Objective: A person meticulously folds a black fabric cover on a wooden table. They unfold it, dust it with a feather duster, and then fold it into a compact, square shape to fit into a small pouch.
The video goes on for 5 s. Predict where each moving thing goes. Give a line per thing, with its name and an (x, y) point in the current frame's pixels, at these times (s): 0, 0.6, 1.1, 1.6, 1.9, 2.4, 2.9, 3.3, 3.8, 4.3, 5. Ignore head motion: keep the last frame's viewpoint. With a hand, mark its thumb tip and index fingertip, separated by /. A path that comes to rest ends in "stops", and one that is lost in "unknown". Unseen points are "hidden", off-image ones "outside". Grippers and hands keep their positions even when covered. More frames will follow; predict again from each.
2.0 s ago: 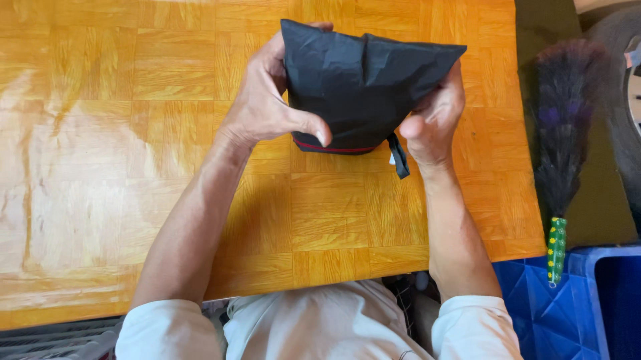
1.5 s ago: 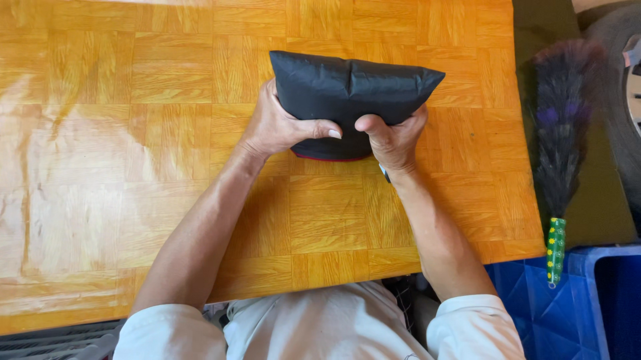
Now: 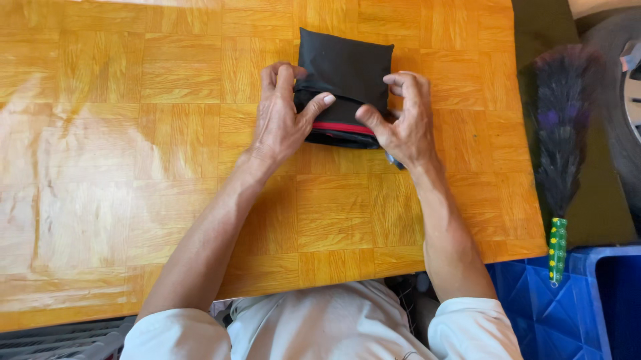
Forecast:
black pouch with red zipper: (344, 88) (344, 74) (346, 75) (343, 85) (337, 90) (342, 80) (313, 106) (312, 105) (327, 106) (327, 108) (319, 81)
left hand: (330, 96)/(305, 75) (300, 115)/(295, 108) (302, 114)/(298, 110) (307, 136)/(311, 129) (335, 123)/(316, 101) (301, 70)/(333, 58) (343, 135)/(320, 69) (354, 145)/(319, 72) (345, 152)/(315, 69) (351, 153)/(309, 67) (321, 106)/(309, 66)
right hand: (361, 112)/(384, 82) (369, 125)/(381, 124) (375, 122)/(390, 127) (318, 77)/(322, 43) (311, 84)/(313, 52) (383, 45)/(350, 13) (306, 92)/(313, 50) (300, 92)/(305, 59) (324, 79)/(326, 46) (314, 85)/(322, 57) (328, 148)/(332, 59)

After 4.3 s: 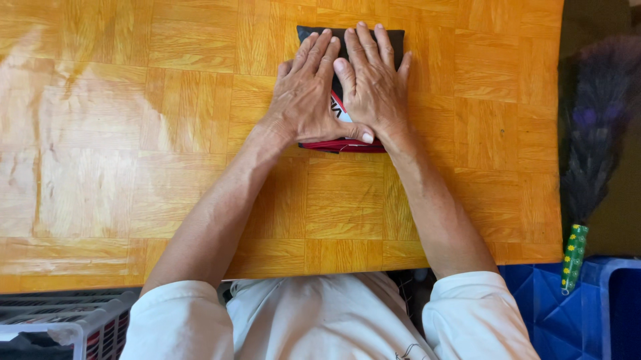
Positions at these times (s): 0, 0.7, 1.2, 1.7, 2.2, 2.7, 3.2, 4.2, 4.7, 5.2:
black pouch with red zipper: (349, 89) (345, 58) (350, 52) (363, 63) (358, 62) (357, 61) (361, 63) (344, 69) (342, 51) (340, 96)
left hand: (371, 140)/(334, 41) (344, 87)/(334, 40) (307, 94)/(331, 65) (330, 108)/(339, 81) (323, 96)/(326, 76) (311, 107)/(328, 62) (305, 97)/(327, 50) (330, 131)/(339, 55) (313, 66)/(295, 12) (322, 85)/(322, 30)
right hand: (338, 62)/(348, 31) (348, 134)/(361, 33) (346, 96)/(342, 52) (337, 115)/(359, 40) (336, 91)/(353, 37) (334, 106)/(361, 35) (386, 51)/(390, 22) (384, 44)/(378, 27) (447, 25)/(359, 47) (316, 85)/(326, 41)

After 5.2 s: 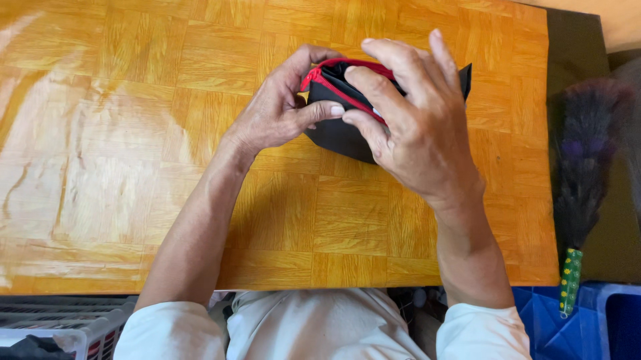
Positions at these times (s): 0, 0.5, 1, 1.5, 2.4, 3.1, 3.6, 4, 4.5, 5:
left hand: (343, 109)/(345, 63) (330, 84)/(332, 66) (330, 77)/(334, 60) (326, 65)/(321, 37) (328, 73)/(309, 26) (324, 74)/(289, 9) (321, 72)/(284, 11) (322, 77)/(283, 15) (325, 72)/(294, 23) (323, 65)/(302, 65)
right hand: (339, 108)/(351, 72) (348, 84)/(331, 61) (346, 89)/(330, 67) (346, 76)/(335, 55) (351, 75)/(331, 69) (321, 65)/(292, 87) (305, 86)/(324, 73) (320, 75)/(322, 80) (324, 66)/(317, 65) (321, 39)/(311, 53)

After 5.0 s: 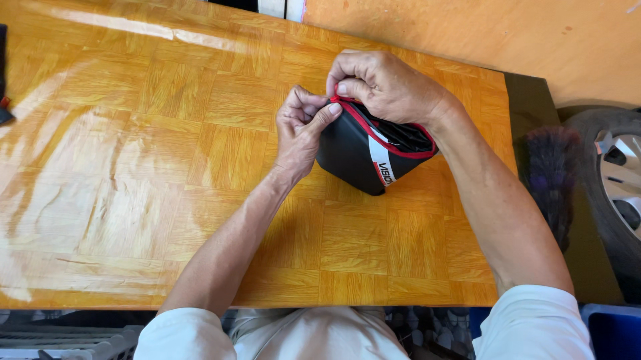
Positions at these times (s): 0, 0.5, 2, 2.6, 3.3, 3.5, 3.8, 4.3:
left hand: (339, 106)/(321, 106) (338, 106)/(320, 108) (340, 109)/(331, 76) (339, 111)/(330, 82) (338, 110)/(332, 91) (336, 109)/(330, 89) (338, 112)/(333, 93) (338, 109)/(324, 82)
right hand: (339, 88)/(332, 97) (350, 90)/(340, 92) (359, 122)/(348, 101) (357, 128)/(353, 98) (359, 125)/(347, 96) (360, 117)/(342, 102) (359, 126)/(343, 101) (353, 129)/(348, 110)

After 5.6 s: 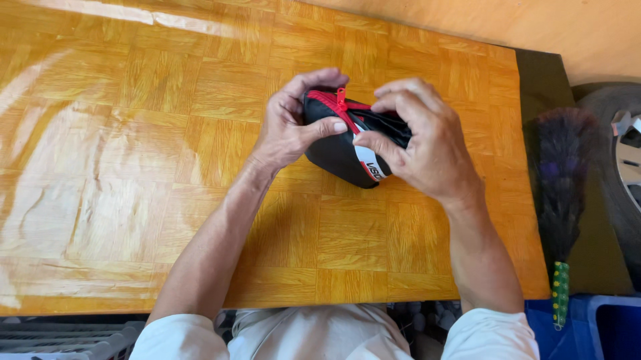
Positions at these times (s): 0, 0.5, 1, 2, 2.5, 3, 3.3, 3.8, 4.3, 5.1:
left hand: (345, 127)/(335, 74) (346, 122)/(336, 99) (352, 132)/(343, 101) (352, 125)/(342, 82) (357, 119)/(352, 114) (363, 123)/(361, 122) (357, 125)/(358, 130) (357, 138)/(335, 62) (354, 129)/(339, 74) (349, 126)/(337, 76)
right hand: (354, 140)/(376, 110) (358, 125)/(360, 116) (358, 125)/(356, 112) (355, 129)/(376, 117) (364, 129)/(371, 120) (365, 125)/(371, 128) (368, 126)/(374, 131) (374, 120)/(376, 124) (368, 117)/(366, 115) (364, 123)/(356, 115)

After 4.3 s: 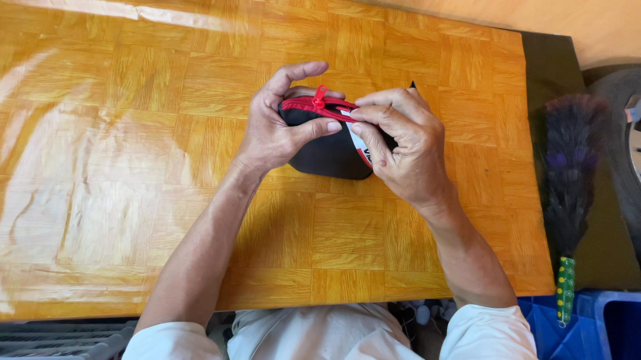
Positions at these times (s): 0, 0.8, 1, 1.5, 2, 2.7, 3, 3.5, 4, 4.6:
black pouch with red zipper: (340, 138) (337, 144) (340, 150) (339, 149) (331, 143) (346, 150) stops
left hand: (341, 128)/(324, 69) (336, 125)/(322, 73) (339, 132)/(327, 79) (337, 128)/(315, 94) (325, 114)/(293, 107) (372, 146)/(361, 116) (359, 133)/(355, 127) (359, 136)/(358, 136) (357, 136)/(355, 134) (376, 140)/(368, 136)
right hand: (354, 115)/(351, 114) (349, 122)/(340, 115) (340, 118)/(341, 97) (313, 102)/(324, 99) (385, 89)/(380, 112) (373, 136)/(377, 121) (385, 129)/(381, 131) (377, 123)/(371, 119) (398, 133)/(393, 130) (387, 154)/(404, 140)

